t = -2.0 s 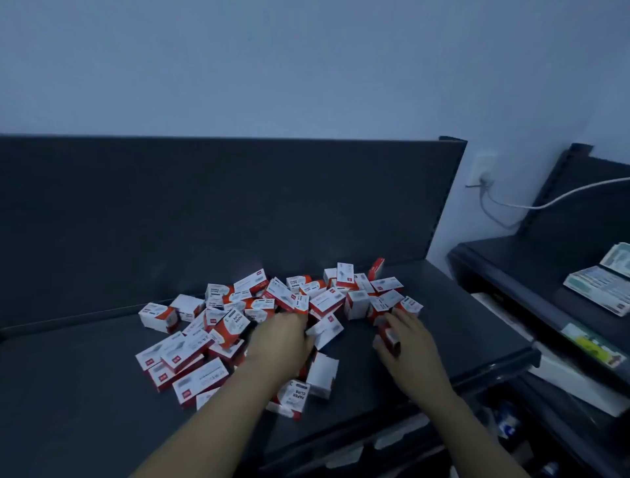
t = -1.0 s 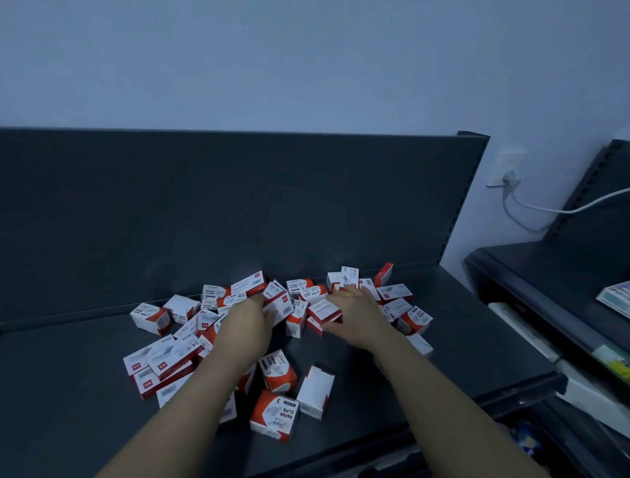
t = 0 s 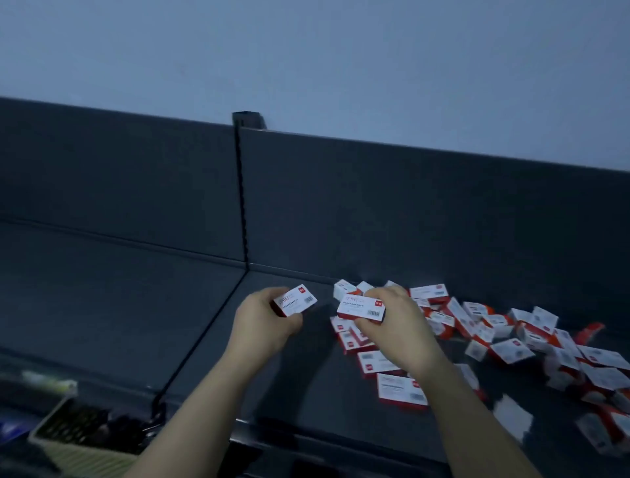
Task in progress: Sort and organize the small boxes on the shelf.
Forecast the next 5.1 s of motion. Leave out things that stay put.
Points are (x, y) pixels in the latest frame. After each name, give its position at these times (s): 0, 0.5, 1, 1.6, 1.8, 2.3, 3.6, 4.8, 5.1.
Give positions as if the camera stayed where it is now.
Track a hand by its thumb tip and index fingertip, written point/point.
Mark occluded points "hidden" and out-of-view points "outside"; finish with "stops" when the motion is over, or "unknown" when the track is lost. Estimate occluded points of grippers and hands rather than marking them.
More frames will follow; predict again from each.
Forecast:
flat white and red staple box: (295, 301) (49, 303) outside outside outside outside stops
flat white and red staple box: (361, 307) (124, 294) (22, 281) outside outside hidden hidden hidden hidden
flat white and red staple box: (379, 362) (379, 362) (379, 362) (379, 362) (379, 362) (379, 362) (379, 362) (369, 355) (323, 343)
flat white and red staple box: (402, 390) (402, 390) (402, 390) (402, 390) (402, 390) (402, 390) (402, 390) (390, 391) (367, 366)
left hand: (297, 321)/(301, 299) (28, 308)/(24, 298) outside outside outside outside (284, 389)/(293, 370) (353, 358)/(370, 331) (307, 357)/(319, 326)
right hand: (359, 314)/(359, 301) (123, 306)/(123, 291) (19, 289)/(23, 279) outside/(2, 268) outside outside/(26, 267) (330, 465)/(338, 465) (385, 395)/(399, 369) (361, 372)/(372, 349)

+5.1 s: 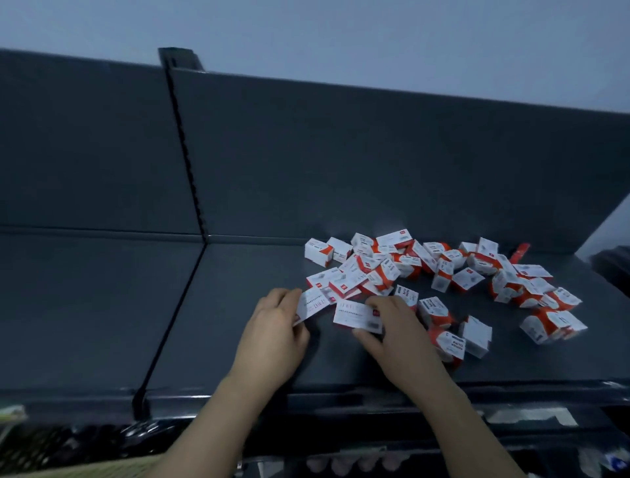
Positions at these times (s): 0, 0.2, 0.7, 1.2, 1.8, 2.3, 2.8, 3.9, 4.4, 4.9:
flat white and red staple box: (311, 304) (245, 308) outside outside outside outside outside stops
flat white and red staple box: (357, 316) (308, 312) (65, 320) outside outside outside hidden hidden hidden hidden
left hand: (297, 321)/(304, 289) (233, 330)/(237, 296) outside outside outside outside outside (260, 342)/(267, 328) (397, 282)/(396, 276) (469, 270)/(462, 260)
right hand: (353, 324)/(360, 300) (301, 320)/(311, 297) (58, 327)/(75, 313) outside outside outside outside (320, 407)/(340, 395) (455, 332)/(463, 330) (519, 283)/(520, 288)

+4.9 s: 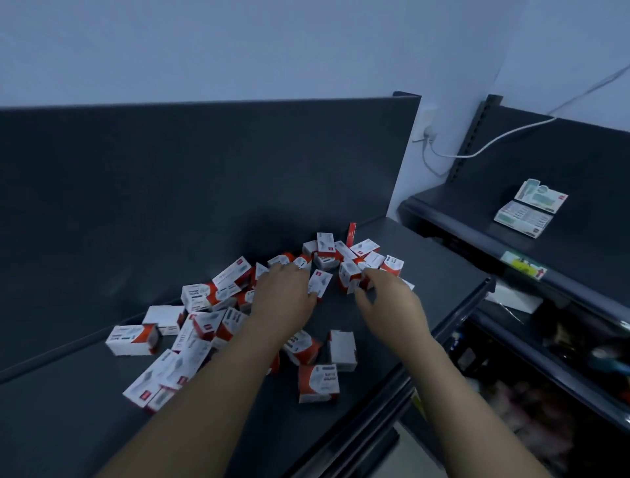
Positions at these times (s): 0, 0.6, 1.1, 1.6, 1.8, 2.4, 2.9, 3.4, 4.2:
flat white and red staple box: (319, 283) (323, 271) (286, 264) (171, 329) (12, 448) hidden hidden hidden hidden
flat white and red staple box: (326, 243) (327, 241) (320, 246) (229, 287) (125, 357) hidden hidden hidden hidden
left hand: (315, 284)/(306, 274) (326, 278)/(322, 262) (292, 267)/(276, 253) (173, 341)/(152, 310) outside unknown
right hand: (359, 282)/(361, 285) (331, 250)/(335, 249) (316, 258)/(318, 234) (222, 315)/(223, 266) (105, 402)/(108, 330) unknown

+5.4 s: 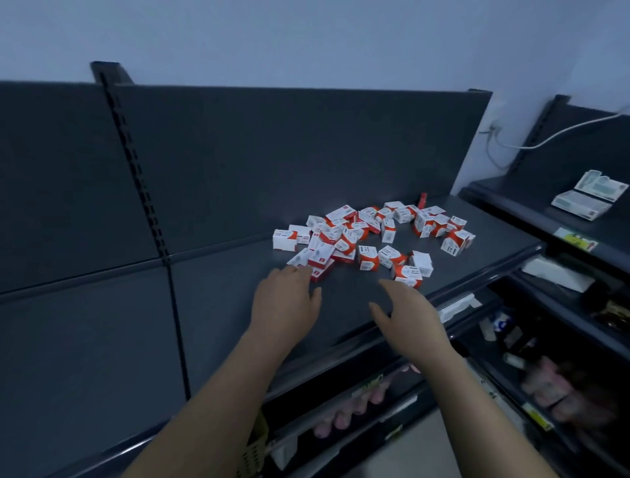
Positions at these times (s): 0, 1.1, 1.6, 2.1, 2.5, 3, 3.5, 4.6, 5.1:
orange and white paper clip box: (348, 241) (345, 231) (279, 263) (72, 353) outside outside stops
orange and white paper clip box: (368, 257) (367, 256) (311, 256) (146, 312) (77, 355) stops
flat white and red staple box: (369, 222) (369, 222) (369, 222) hidden hidden hidden hidden (375, 220) (381, 202)
left hand: (318, 281)/(310, 269) (349, 239)/(342, 215) (284, 270)/(267, 249) (78, 360)/(63, 336) outside (34, 332)/(28, 319) (248, 267)/(242, 255) (374, 219)/(372, 215) (385, 203)/(377, 193)
right hand: (371, 299)/(377, 277) (365, 262)/(365, 245) (311, 270)/(305, 244) (148, 325)/(138, 302) (74, 374)/(70, 340) (101, 332)/(116, 292) (292, 279)/(296, 255) (427, 219)/(426, 209) (439, 204)/(435, 205)

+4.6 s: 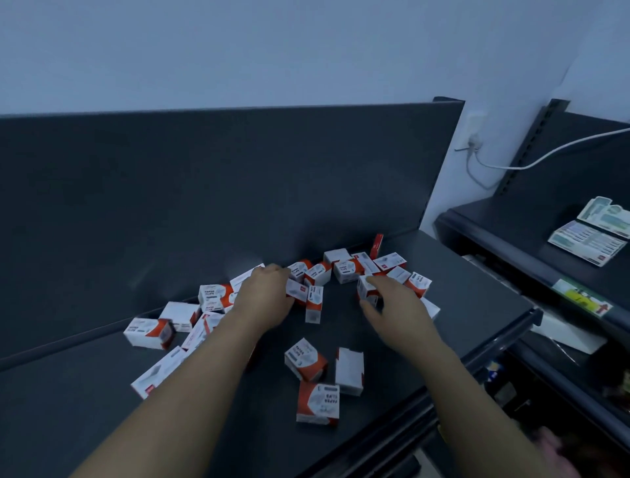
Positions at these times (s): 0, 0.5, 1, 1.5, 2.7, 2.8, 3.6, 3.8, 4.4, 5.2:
flat white and red staple box: (296, 290) (309, 258) (355, 242) (348, 244) hidden hidden hidden hidden hidden hidden
flat white and red staple box: (390, 261) (387, 263) (385, 264) (377, 258) outside outside hidden hidden hidden hidden
left hand: (291, 290)/(291, 281) (310, 265)/(301, 249) (352, 250)/(338, 233) (341, 253)/(328, 234) unknown
right hand: (362, 297)/(365, 277) (386, 266)/(383, 263) (395, 261)/(389, 254) (386, 262)/(378, 246) outside outside unknown

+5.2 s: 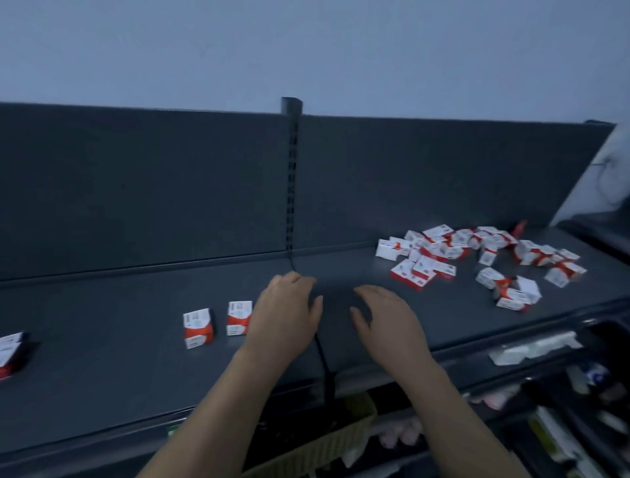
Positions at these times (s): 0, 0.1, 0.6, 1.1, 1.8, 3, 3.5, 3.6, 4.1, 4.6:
flat white and red staple box: (455, 237) (455, 237) (455, 237) (455, 237) (482, 231) (422, 240) (269, 302) (226, 322) (6, 402) outside
flat white and red staple box: (507, 237) (507, 237) (507, 237) (507, 237) (507, 236) (450, 234) (317, 276) (284, 292) (108, 333) outside
left hand: (320, 288)/(316, 271) (365, 288)/(358, 272) (455, 276)/(446, 267) (452, 269)/(454, 260) (507, 225)/(495, 215) (445, 239)/(438, 222) (296, 300)/(276, 289) (256, 321)/(229, 305) outside outside
right hand: (353, 309)/(354, 293) (399, 309)/(399, 297) (504, 292)/(500, 283) (514, 261)/(516, 249) (524, 235)/(518, 225) (462, 243)/(455, 217) (328, 295)/(319, 261) (294, 313)/(285, 277) (104, 356)/(97, 314) outside

